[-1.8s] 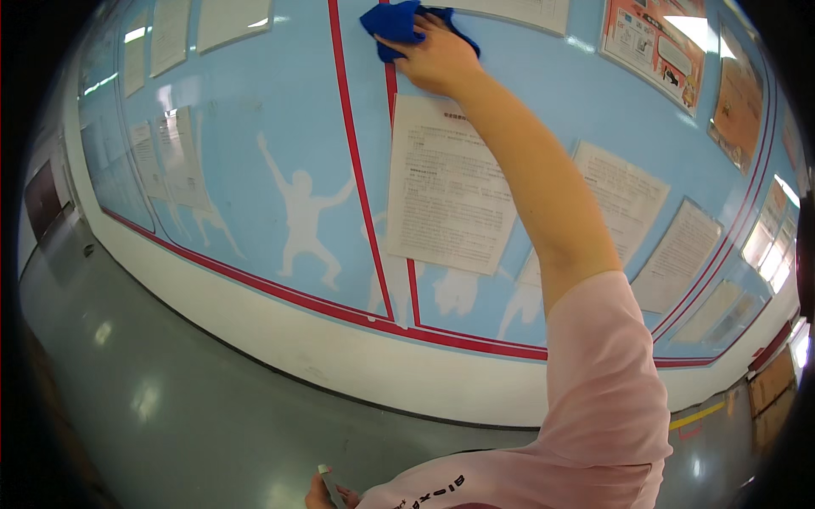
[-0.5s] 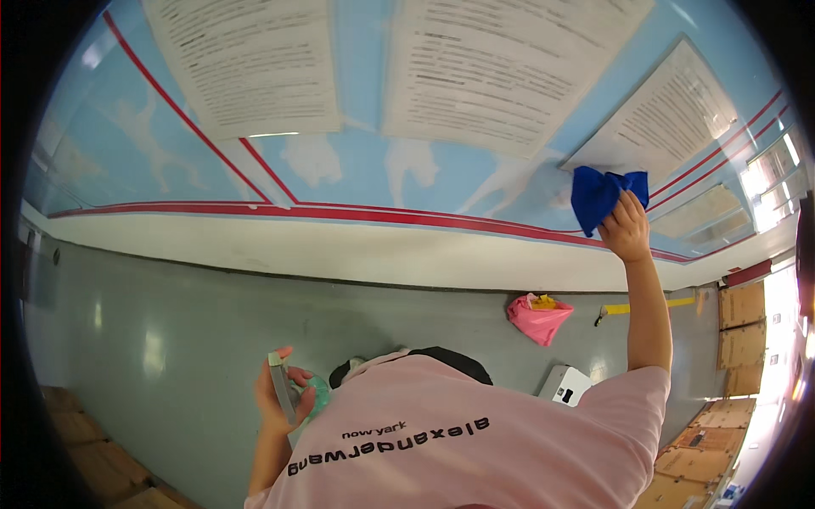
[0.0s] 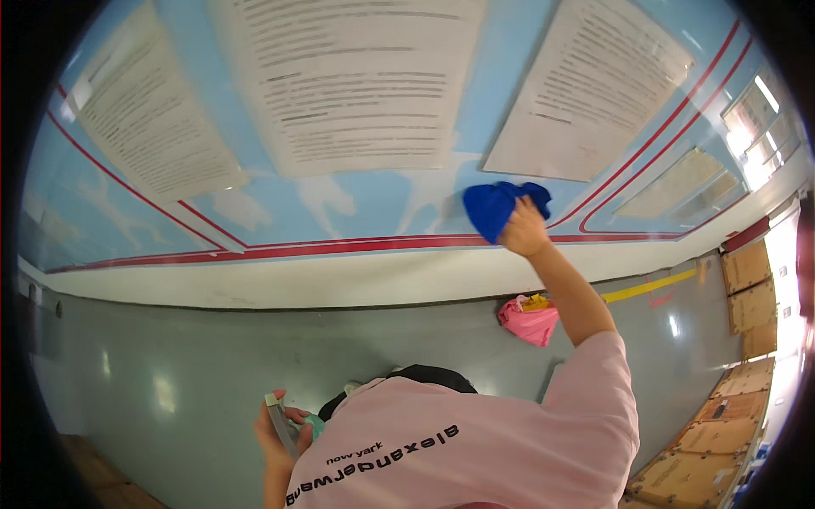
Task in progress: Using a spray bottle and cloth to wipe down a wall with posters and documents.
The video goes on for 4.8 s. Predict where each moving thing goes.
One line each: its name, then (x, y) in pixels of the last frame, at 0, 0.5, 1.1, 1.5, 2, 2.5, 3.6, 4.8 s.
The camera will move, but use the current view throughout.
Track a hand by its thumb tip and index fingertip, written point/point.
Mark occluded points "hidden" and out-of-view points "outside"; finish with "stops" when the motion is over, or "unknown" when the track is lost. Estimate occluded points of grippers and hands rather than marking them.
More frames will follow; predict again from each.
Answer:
blue cloth: (497, 207) (494, 205) (497, 215) (464, 245) (567, 221) (409, 239) (320, 83) (275, 65)
green spray bottle with grey trigger: (289, 429) (290, 434) (284, 448) (285, 452) (291, 453) (299, 453) (262, 430) (184, 310)
left hand: (305, 423)/(277, 392) (311, 431)/(277, 399) (303, 441)/(264, 414) (302, 444)/(267, 416) (306, 448)/(273, 422) (312, 446)/(281, 428) (260, 420)/(249, 413) (189, 309)/(187, 298)
right hand: (493, 224)/(485, 204) (482, 204)/(477, 189) (470, 222)/(473, 199) (467, 247)/(470, 224) (559, 208)/(576, 213) (417, 225)/(408, 223) (305, 101)/(303, 68) (267, 75)/(268, 54)

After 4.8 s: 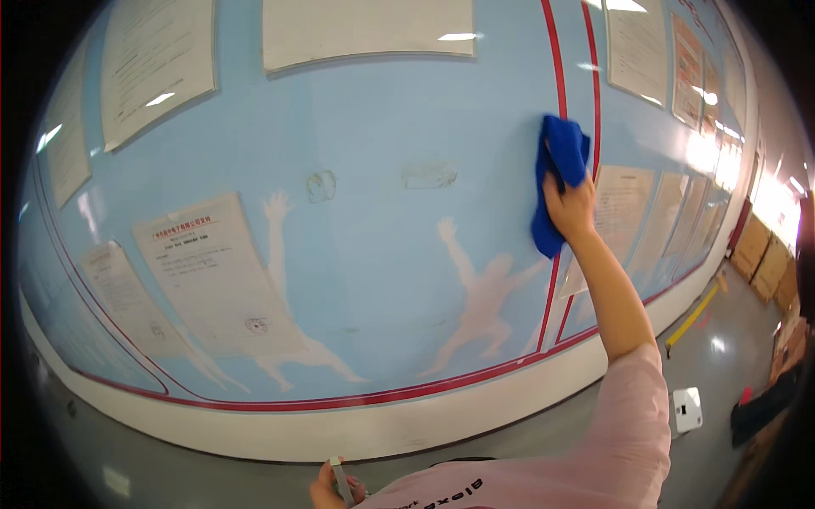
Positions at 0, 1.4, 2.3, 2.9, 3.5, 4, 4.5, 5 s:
blue cloth: (560, 165) (542, 68) (505, 328) (447, 357) (452, 328) (429, 363) (500, 351) (504, 388)
green spray bottle with grey trigger: (343, 484) (316, 474) (309, 485) (296, 486) (309, 480) (312, 478) (315, 478) (324, 492)
left hand: (352, 481)/(342, 468) (309, 463)/(317, 471) (326, 489)/(304, 459) (317, 488)/(294, 460) (328, 485)/(309, 455) (332, 484)/(313, 454) (332, 479)/(314, 449) (339, 494)/(317, 465)
right hand: (542, 175)/(546, 154) outside (494, 321)/(514, 292) (424, 361)/(439, 337) (434, 347)/(441, 322) (438, 368)/(429, 357) (497, 348)/(520, 319) (513, 363)/(513, 373)

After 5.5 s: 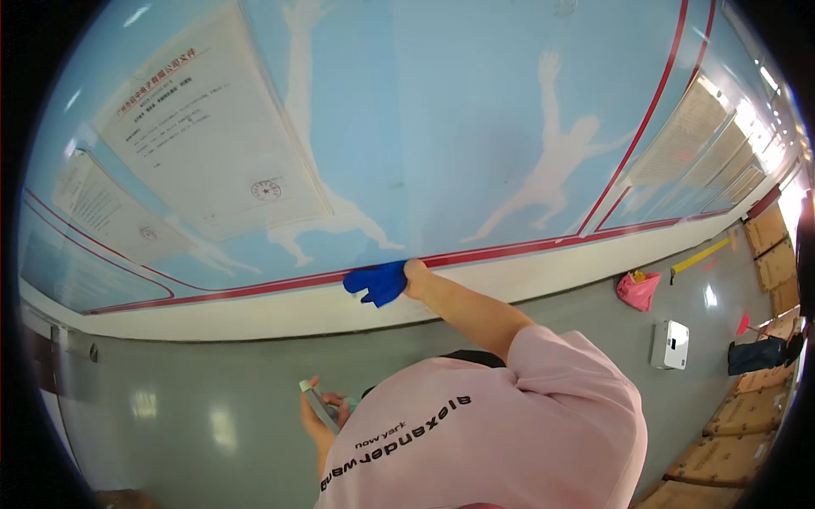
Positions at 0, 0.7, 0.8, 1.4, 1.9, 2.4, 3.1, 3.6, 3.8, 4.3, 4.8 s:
blue cloth: (378, 281) (585, 38) (538, 27) (578, 63) (566, 219) (565, 207) (524, 192) (680, 47) (679, 35) outside (78, 88)
green spray bottle with grey trigger: (323, 406) (331, 383) (328, 381) (346, 367) (344, 376) (355, 364) (338, 374) (346, 369) (347, 369) (332, 389) (297, 422)
left hand: (343, 402)/(311, 379) (350, 383)/(325, 357) (347, 380)/(323, 355) (342, 359)/(347, 352) (348, 366)/(341, 350) (373, 367)/(354, 335) (352, 374)/(326, 344) (345, 360)/(343, 350) (339, 361)/(341, 353) (347, 391)/(318, 368) (301, 417)/(292, 409)
right hand: (396, 254)/(382, 254) (550, 56)/(584, 32) (455, 55)/(498, 11) (546, 79)/(573, 51) (550, 217)/(567, 206) (594, 204)/(604, 184) (500, 205)/(516, 181) (672, 32)/(698, 14) (673, 22)/(703, 11) outside (73, 124)/(60, 121)

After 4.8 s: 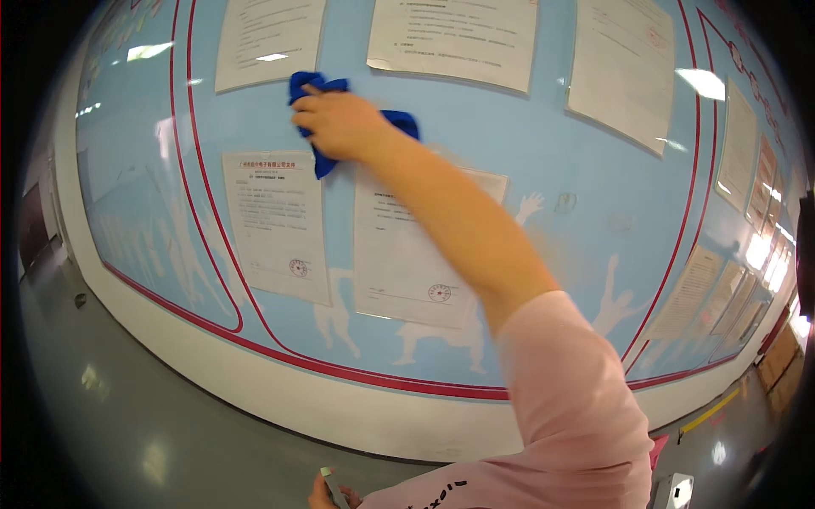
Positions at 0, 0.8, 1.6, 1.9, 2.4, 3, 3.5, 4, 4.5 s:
blue cloth: (326, 115) (531, 137) (485, 395) (517, 337) (390, 352) (361, 153) (370, 379) (515, 363) (344, 346)
green spray bottle with grey trigger: (336, 490) outside outside outside (245, 501) (239, 466) (237, 452) (243, 444) (234, 449)
left hand: (344, 486)/(333, 478) outside/(327, 487) outside outside (258, 508)/(237, 481) (248, 476)/(238, 448) (245, 462)/(233, 434) (251, 454)/(245, 423) (244, 458)/(236, 430)
right hand: (306, 136)/(293, 119) (539, 149)/(516, 133) (489, 404)/(476, 395) (513, 358)/(503, 337) (384, 373)/(375, 364) (354, 153)/(349, 114) (361, 393)/(355, 376) (526, 363)/(541, 360) (343, 357)/(349, 336)

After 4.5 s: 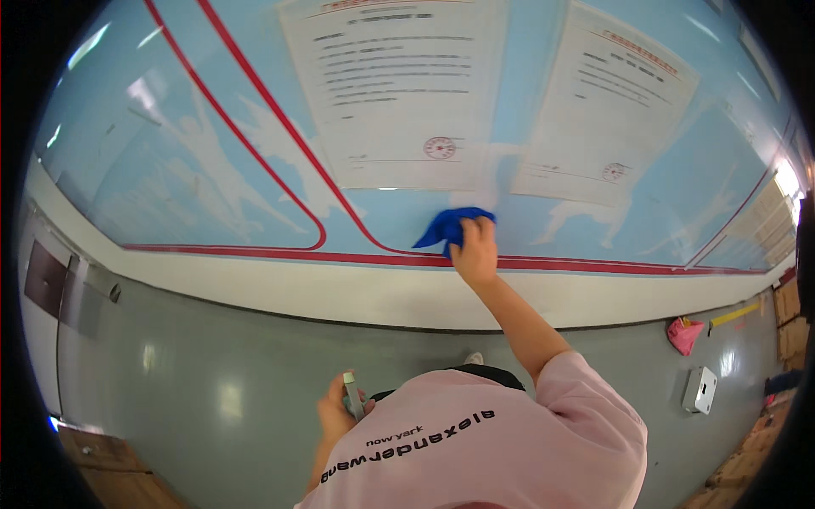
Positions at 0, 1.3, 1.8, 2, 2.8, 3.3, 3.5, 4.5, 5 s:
blue cloth: (455, 229) (606, 321) (650, 275) (688, 207) outside outside outside (664, 124) (592, 241)
green spray bottle with grey trigger: (354, 397) (338, 417) (370, 385) (380, 375) (398, 370) (370, 389) (369, 384) (478, 362) (476, 415)
left hand: (367, 401)/(349, 374) (353, 420)/(333, 393) (385, 392)/(371, 362) (388, 380)/(376, 351) (414, 378)/(396, 347) (384, 393)/(372, 365) (382, 388)/(369, 357) (485, 374)/(477, 337) (483, 422)/(476, 389)
right hand: (453, 242)/(461, 217) (615, 307)/(617, 305) (672, 267)/(670, 257) (705, 204)/(706, 196) outside outside outside (649, 141)/(649, 133) (591, 252)/(582, 244)

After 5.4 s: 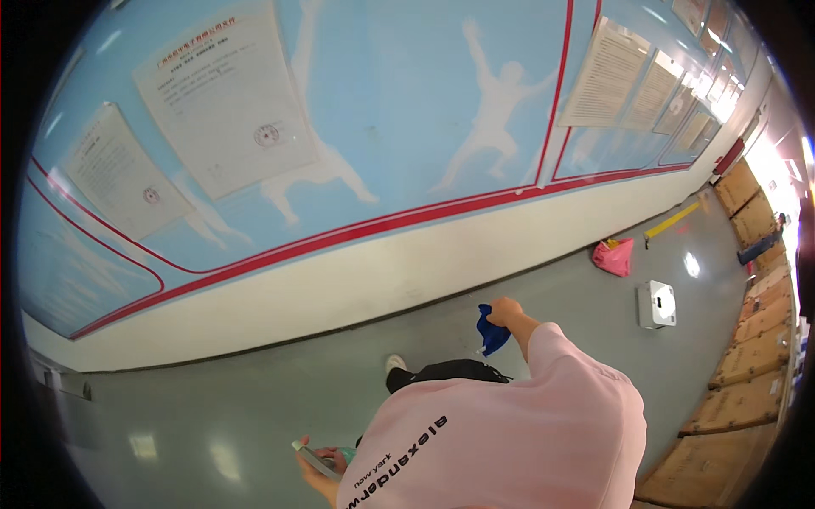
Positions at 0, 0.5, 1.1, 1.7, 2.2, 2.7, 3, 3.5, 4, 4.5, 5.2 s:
blue cloth: (492, 331) (483, 281) (514, 84) (443, 215) (575, 178) (487, 220) (536, 202) (590, 149) (636, 50) (623, 12) outside
green spray bottle with grey trigger: (321, 462) (362, 426) (421, 331) (435, 310) (414, 303) (413, 291) (415, 296) (425, 302) (442, 293) (452, 298) (450, 332)
left hand: (334, 453)/(302, 436) (377, 423)/(346, 400) (434, 335)/(411, 306) (445, 311)/(421, 284) (427, 304)/(406, 273) (429, 292)/(408, 262) (430, 295)/(409, 267) (436, 300)/(418, 270) (432, 269)/(444, 295) (435, 277)/(455, 298) (452, 331)/(451, 338)
right hand: (485, 315)/(489, 311) (486, 268)/(490, 268) (503, 91)/(521, 62) (446, 226)/(428, 214) (569, 170)/(573, 170) (490, 212)/(488, 214) (545, 191)/(546, 187) (593, 139)/(598, 132) (635, 51)/(643, 42) (613, 24)/(622, 1) outside

